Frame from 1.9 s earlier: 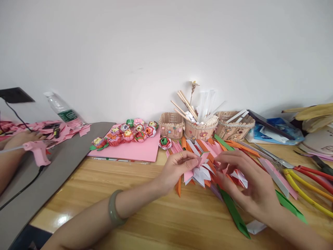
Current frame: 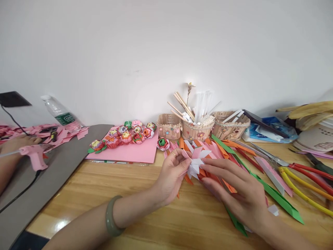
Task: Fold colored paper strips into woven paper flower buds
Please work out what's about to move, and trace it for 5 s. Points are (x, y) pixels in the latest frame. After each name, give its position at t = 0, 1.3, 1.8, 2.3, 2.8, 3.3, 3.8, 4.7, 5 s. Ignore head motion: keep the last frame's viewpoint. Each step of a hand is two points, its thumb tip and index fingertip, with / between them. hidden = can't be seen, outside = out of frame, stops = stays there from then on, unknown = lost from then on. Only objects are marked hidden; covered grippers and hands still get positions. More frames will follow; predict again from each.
orange, white and pink paper flower: (198, 164) (203, 171) (202, 176) (201, 176) (202, 178) (203, 185) (203, 190) (202, 186) (200, 182)
left hand: (193, 158)/(187, 158) (198, 169)/(204, 170) (201, 171)/(198, 173) (203, 177)/(203, 168) (203, 177)/(204, 174) (205, 172)/(199, 164) (206, 175)/(198, 168) (202, 172)/(197, 169) (200, 172)/(196, 168)
right hand: (207, 176)/(202, 169) (210, 169)/(206, 165) (205, 172)/(210, 176) (207, 174)/(205, 172) (206, 174)/(205, 171) (204, 174)/(205, 177) (205, 173)/(206, 180) (205, 172)/(202, 173) (203, 170)/(202, 177)

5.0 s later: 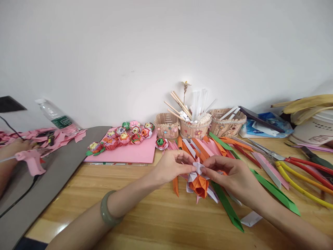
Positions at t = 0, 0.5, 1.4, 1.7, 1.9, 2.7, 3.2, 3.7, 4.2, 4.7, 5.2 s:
orange, white and pink paper flower: (199, 180) (198, 180) (197, 161) (199, 164) (196, 166) (192, 168) (192, 162) (201, 173) (202, 171) stops
left hand: (198, 170)/(194, 166) (198, 168)/(193, 170) (191, 156)/(192, 157) (195, 162)/(200, 163) (193, 157)/(194, 161) (185, 155)/(187, 161) (187, 153)/(185, 158) (198, 164)/(195, 164) (200, 166)/(190, 164) (200, 168)/(189, 166) (196, 163)/(189, 164)
right hand: (201, 167)/(201, 174) (200, 169)/(203, 176) (208, 163)/(208, 168) (197, 169)/(202, 179) (194, 171)/(203, 183) (190, 183)/(198, 194) (188, 184)/(195, 152) (197, 177)/(197, 169) (196, 183)/(196, 163) (203, 175)/(198, 167) (204, 169)/(196, 160)

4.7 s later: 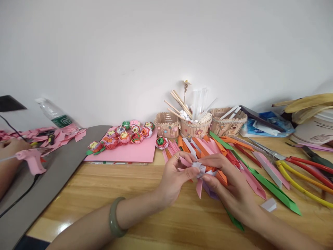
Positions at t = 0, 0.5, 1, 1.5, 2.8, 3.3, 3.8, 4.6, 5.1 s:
orange, white and pink paper flower: (202, 172) (202, 169) (203, 168) (204, 173) (199, 174) (199, 171) (199, 169) (200, 186) (200, 178)
left hand: (201, 168)/(190, 166) (197, 163)/(189, 163) (201, 170)/(192, 164) (207, 177)/(193, 168) (199, 165)/(198, 161) (197, 163)/(199, 162) (194, 167)/(199, 169) (198, 168)/(202, 170) (199, 164)/(196, 163)
right hand: (204, 175)/(198, 167) (205, 168)/(196, 160) (207, 169)/(200, 161) (202, 177)/(199, 165) (202, 164)/(199, 160) (206, 167)/(201, 163) (207, 170)/(206, 172) (207, 173)/(205, 175) (203, 166)/(203, 170)

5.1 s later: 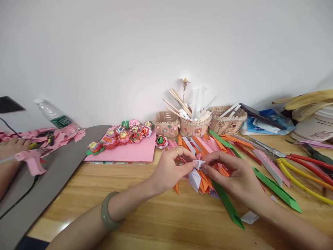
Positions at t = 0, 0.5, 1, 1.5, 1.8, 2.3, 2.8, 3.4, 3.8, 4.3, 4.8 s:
orange, white and pink paper flower: (199, 177) (198, 175) (194, 165) (193, 163) (192, 164) (190, 165) (193, 162) (199, 172) (194, 169) (199, 172) (198, 169)
left hand: (198, 162)/(196, 162) (189, 148)/(197, 151) (194, 156)/(197, 157) (187, 150)/(189, 158) (186, 150)/(187, 158) (184, 148)/(185, 155) (183, 144)/(184, 151) (193, 152)/(195, 152) (190, 153)/(186, 149) (192, 161)/(191, 154) (197, 162)/(197, 159)
right hand: (202, 165)/(202, 168) (207, 168)/(205, 171) (198, 166)/(203, 177) (198, 167)/(207, 178) (198, 170)/(204, 179) (197, 173)/(206, 184) (202, 170)/(204, 152) (195, 180)/(193, 168) (207, 153)/(202, 157) (203, 161)/(201, 164) (205, 164)/(201, 160)

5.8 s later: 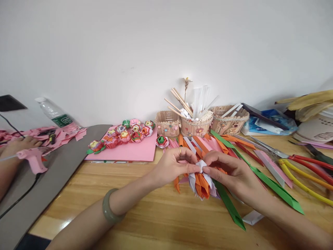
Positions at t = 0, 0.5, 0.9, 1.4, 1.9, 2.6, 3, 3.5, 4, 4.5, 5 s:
orange, white and pink paper flower: (201, 180) (201, 184) (200, 182) (201, 178) (200, 177) (204, 174) (198, 161) (198, 161) (197, 161) (192, 154) (204, 165)
left hand: (205, 169)/(197, 165) (203, 169)/(200, 167) (199, 168)/(199, 168) (202, 167)/(198, 165) (200, 166)/(196, 165) (204, 165)/(203, 163) (194, 157)/(195, 159) (192, 158)/(193, 160) (191, 156)/(192, 159) (181, 148)/(182, 151) (195, 155)/(192, 156)
right hand: (203, 168)/(203, 172) (203, 167)/(206, 174) (204, 170)/(201, 171) (206, 167)/(203, 168) (202, 166)/(201, 172) (212, 165)/(204, 165) (205, 162)/(206, 170) (204, 163)/(210, 174) (205, 163)/(210, 175) (204, 164)/(211, 175) (203, 176)/(201, 146)

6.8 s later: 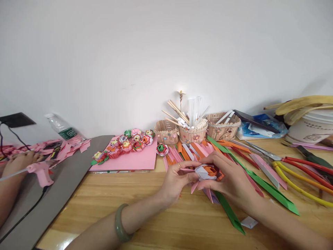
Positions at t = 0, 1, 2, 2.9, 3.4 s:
orange, white and pink paper flower: (206, 173) (210, 180) (198, 177) (204, 178) (203, 178)
left hand: (201, 175)/(200, 164) (204, 177)/(200, 175) (185, 151)/(200, 164) (197, 166)/(194, 168) (196, 164)/(193, 168)
right hand: (194, 186)/(198, 167) (204, 184)/(206, 178) (203, 184)/(193, 179) (203, 179)/(197, 177) (202, 181)/(203, 181)

